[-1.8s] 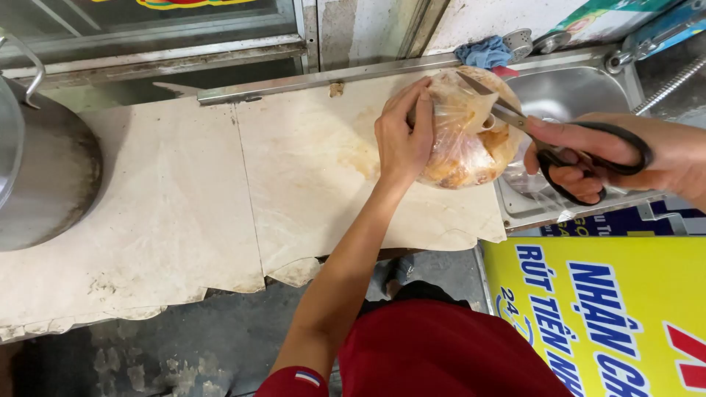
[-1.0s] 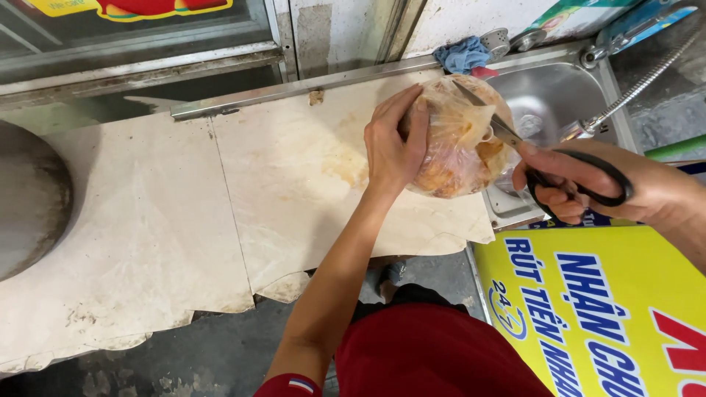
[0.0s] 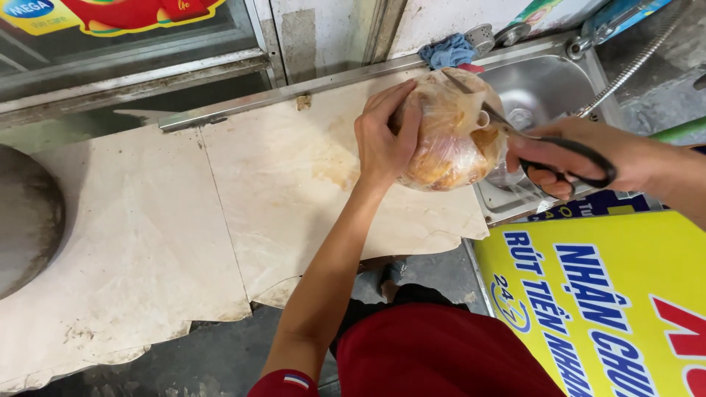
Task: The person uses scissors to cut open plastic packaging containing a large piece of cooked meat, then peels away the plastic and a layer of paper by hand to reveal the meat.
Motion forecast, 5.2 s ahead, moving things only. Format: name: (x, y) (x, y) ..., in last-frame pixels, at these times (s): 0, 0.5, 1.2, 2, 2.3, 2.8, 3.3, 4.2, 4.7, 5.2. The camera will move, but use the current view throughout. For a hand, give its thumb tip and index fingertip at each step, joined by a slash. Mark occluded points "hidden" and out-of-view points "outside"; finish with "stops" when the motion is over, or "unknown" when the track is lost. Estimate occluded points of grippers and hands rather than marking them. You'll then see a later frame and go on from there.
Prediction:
plastic-wrapped meat on a white tube: (449, 130) (452, 132) (470, 135) (453, 134) (433, 121) (435, 123) (443, 140) (456, 138) (450, 145) (396, 119)
black-handled scissors: (518, 137) (511, 136) (521, 138) (514, 145) (536, 161) (555, 127) (544, 145) (543, 150) (506, 173) (433, 146)
left hand: (414, 103)/(413, 85) (419, 105)/(419, 85) (492, 147)/(464, 95) (423, 103)/(427, 108) (378, 86)/(384, 85) (400, 58)/(399, 71) (422, 69)/(417, 83) (387, 119)/(403, 97) (371, 89)/(416, 86) (310, 32)/(374, 48)
right hand: (511, 138)/(515, 174) (503, 135)/(504, 177) (509, 134)/(517, 171) (519, 148)/(498, 176) (536, 183)/(529, 180) (549, 166)/(545, 141) (547, 192)/(550, 148) (549, 172)/(534, 165) (494, 188)/(502, 204) (425, 153)/(419, 172)

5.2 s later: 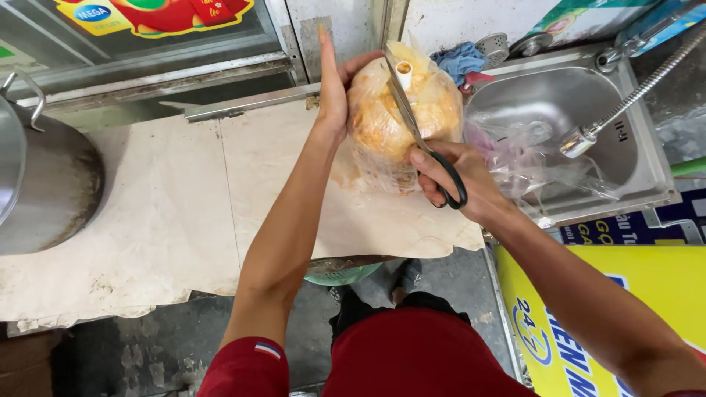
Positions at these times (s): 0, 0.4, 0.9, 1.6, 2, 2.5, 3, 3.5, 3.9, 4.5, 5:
plastic-wrapped meat on a white tube: (403, 119) (423, 117) (420, 111) (419, 110) (418, 107) (411, 112) (410, 109) (408, 108) (410, 106) (421, 115) (427, 115)
black-handled scissors: (425, 146) (485, 143) (478, 148) (446, 113) (444, 112) (443, 113) (443, 110) (421, 94) (429, 92) (500, 150) (462, 169)
left hand: (321, 39)/(385, 52) (390, 48)/(394, 56) (432, 110)/(373, 60) (428, 132)/(375, 61) (425, 132)/(371, 61) (421, 124)/(375, 64) (418, 125)/(367, 68) (421, 125)/(367, 67) (418, 122)/(362, 69) (424, 74)/(404, 62) (424, 52)/(419, 58)
right hand: (413, 152)/(412, 170) (493, 144)/(479, 176) (497, 156)/(476, 178) (463, 100)/(449, 144) (451, 108)/(452, 148) (452, 115)/(463, 152) (455, 107)/(462, 152) (436, 84)/(443, 134) (443, 92)/(452, 131) (486, 168)/(509, 151) (484, 106)/(486, 110)

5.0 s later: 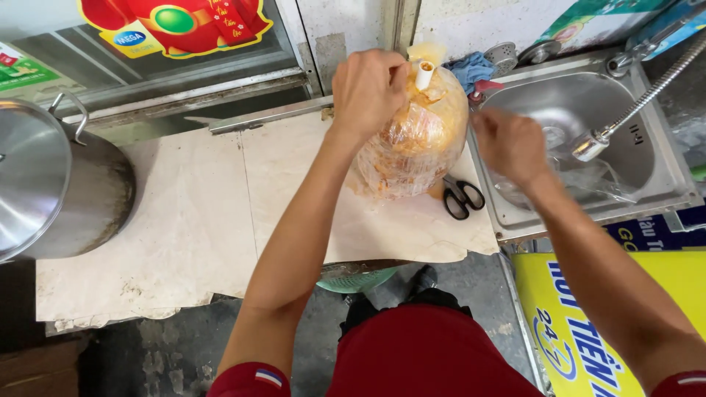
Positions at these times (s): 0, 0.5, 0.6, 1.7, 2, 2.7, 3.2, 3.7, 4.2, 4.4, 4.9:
plastic-wrapped meat on a white tube: (413, 130) (404, 128) (400, 130) (411, 137) (413, 137) (378, 137) (370, 129) (355, 126) (376, 126) (375, 127) (389, 132)
left hand: (406, 72)/(402, 77) (381, 50)/(378, 55) (376, 46)/(374, 49) (417, 99)/(410, 78) (418, 101)/(411, 80) (373, 95)/(367, 75) (352, 83)/(341, 72) (322, 102)/(315, 93) (357, 92)/(345, 78) (354, 94)/(354, 82) (384, 102)/(371, 84)
right hand: (474, 119)/(477, 124) (402, 66)/(395, 65) (396, 61)/(395, 67) (405, 78)/(434, 87) (396, 69)/(426, 86) (430, 83)/(424, 87) (382, 81)/(380, 86) (439, 78)/(434, 76) (424, 71)/(431, 51) (375, 102)/(380, 82) (401, 74)/(394, 87)

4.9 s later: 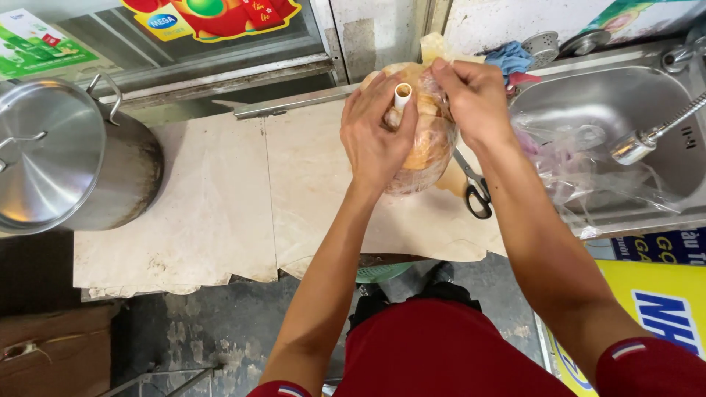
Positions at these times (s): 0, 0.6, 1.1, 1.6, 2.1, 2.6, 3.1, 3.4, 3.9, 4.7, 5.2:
plastic-wrapped meat on a white tube: (419, 130) (410, 132) (408, 134) (420, 135) (425, 125) (427, 129) (448, 129) (436, 126) (436, 127) (425, 118) (416, 112)
black-handled scissors: (472, 183) (472, 183) (472, 183) (472, 183) (475, 186) (477, 189) (521, 191) (538, 175) (525, 163) (483, 138) (529, 124)
left hand: (414, 99)/(401, 81) (375, 111)/(373, 92) (398, 108)/(391, 81) (418, 110)/(401, 97) (420, 147)/(409, 98) (415, 112)/(404, 106) (451, 111)/(431, 67) (445, 123)/(411, 74) (443, 125)/(407, 71) (440, 130)/(395, 72) (447, 126)/(367, 75)
right hand: (435, 67)/(427, 81) (446, 55)/(429, 71) (436, 89)/(440, 83) (481, 73)/(483, 64) (475, 198)/(481, 177) (481, 198)/(485, 183) (506, 190)/(506, 181) (547, 177)/(518, 187) (533, 173)/(504, 176) (499, 151)/(468, 156) (569, 127)/(535, 157)

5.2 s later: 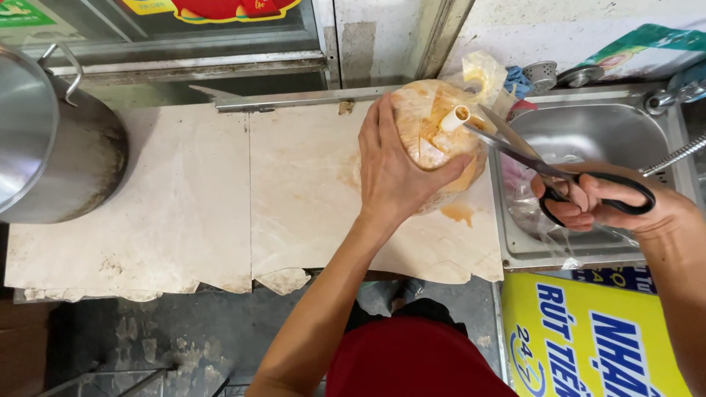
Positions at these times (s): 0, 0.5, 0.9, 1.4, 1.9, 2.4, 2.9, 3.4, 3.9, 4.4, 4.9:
plastic-wrapped meat on a white tube: (435, 141) (432, 143) (441, 145) (443, 148) (439, 143) (434, 146) (433, 160) (437, 165) (445, 152) (440, 163) (438, 155)
black-handled scissors: (549, 172) (548, 162) (560, 167) (534, 157) (509, 134) (503, 130) (489, 131) (494, 150) (515, 173) (505, 176) (517, 179)
left hand: (465, 161)/(386, 94) (460, 163)/(386, 98) (458, 164)/(395, 98) (454, 171)/(397, 101) (455, 175)/(392, 101) (452, 176)/(386, 103) (444, 148)/(395, 100) (446, 149)/(436, 109) (436, 108)/(425, 100) (421, 112)/(413, 101) (440, 191)/(437, 141)
right hand: (584, 178)/(538, 198) (579, 163)/(539, 189) (585, 169)/(542, 192) (543, 177)/(518, 179) (524, 139)/(496, 156) (486, 139)/(495, 161) (497, 130)/(497, 165) (490, 160)/(480, 182) (506, 182)/(488, 186) (494, 189)/(480, 194) (506, 196)/(493, 194)

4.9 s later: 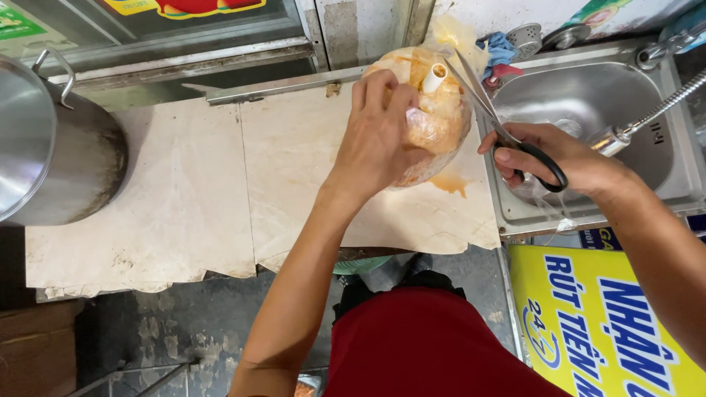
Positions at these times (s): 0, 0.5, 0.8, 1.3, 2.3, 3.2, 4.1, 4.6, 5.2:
plastic-wrapped meat on a white tube: (421, 116) (411, 109) (409, 110) (419, 114) (422, 115) (397, 114) (408, 109) (414, 114) (415, 119)
black-handled scissors: (505, 136) (486, 139) (496, 134) (512, 132) (469, 177) (450, 186) stops
left hand: (427, 154)/(418, 101) (424, 152)/(414, 102) (423, 157)/(423, 122) (427, 120)/(402, 83) (431, 147)/(434, 134) (438, 160)/(432, 144) (457, 153)/(401, 93) (467, 149)/(406, 94) (465, 158)/(401, 106)
right hand: (495, 154)/(483, 154) (470, 161)/(462, 158) (483, 155)/(475, 152) (500, 154)/(491, 152) (458, 195)/(479, 182) (425, 101)/(432, 96) (422, 101)/(446, 84) (431, 81)/(455, 71) (419, 95)/(442, 93)

